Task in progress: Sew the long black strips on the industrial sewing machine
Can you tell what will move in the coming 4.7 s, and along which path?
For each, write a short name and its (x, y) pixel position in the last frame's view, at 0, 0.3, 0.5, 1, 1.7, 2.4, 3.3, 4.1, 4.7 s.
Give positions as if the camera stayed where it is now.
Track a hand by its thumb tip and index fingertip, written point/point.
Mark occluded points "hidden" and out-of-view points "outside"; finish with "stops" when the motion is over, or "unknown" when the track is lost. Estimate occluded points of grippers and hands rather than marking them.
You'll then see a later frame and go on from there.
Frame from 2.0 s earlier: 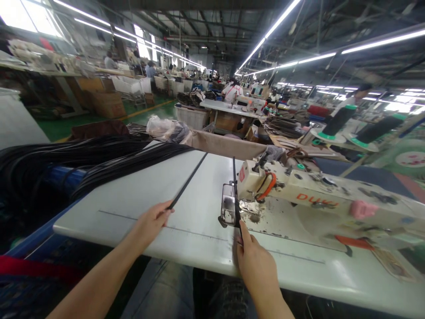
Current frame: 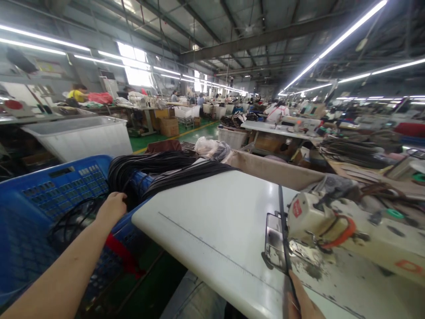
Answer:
long black strip: hidden (285, 236) (285, 239) (287, 239) (285, 225) (284, 206) (285, 198) (262, 196) (255, 207)
left hand: (122, 203)/(126, 197) (179, 202)/(185, 196) (226, 230)/(234, 223) (283, 281)/(291, 271) (291, 297)/(290, 267) (286, 275)/(288, 257) (278, 235)/(286, 237) (275, 239)/(277, 240) (274, 252)/(277, 250)

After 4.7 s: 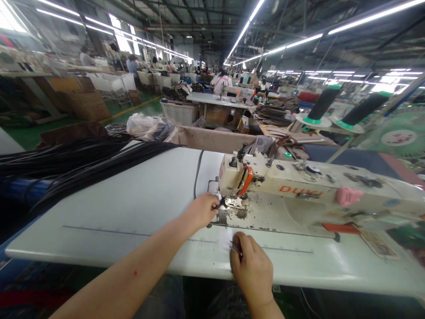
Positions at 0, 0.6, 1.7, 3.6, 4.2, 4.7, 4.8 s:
long black strip: (197, 177) (202, 187) (169, 213) (215, 251) (222, 263) (226, 254) (229, 247)
long black strip: hidden hidden hidden outside (332, 308) (263, 248) (262, 244)
small metal thread snips: (236, 249) (235, 248) hidden hidden hidden (277, 274) (276, 270)
left hand: (215, 210)/(218, 207) (221, 219)/(223, 217) (222, 235)/(223, 234) (221, 233)/(223, 226) (223, 230)/(228, 220) stops
right hand: (240, 247)/(236, 239) (240, 247)/(235, 239) outside outside unknown

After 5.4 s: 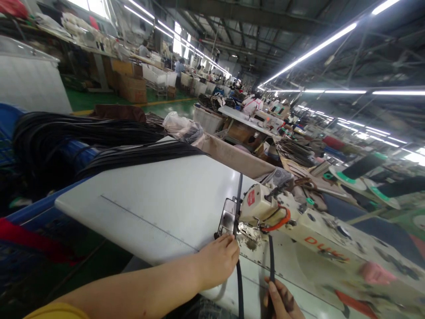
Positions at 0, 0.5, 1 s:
long black strip: (236, 229) (236, 218) (238, 206)
small metal thread snips: (283, 311) (286, 303) (285, 308)

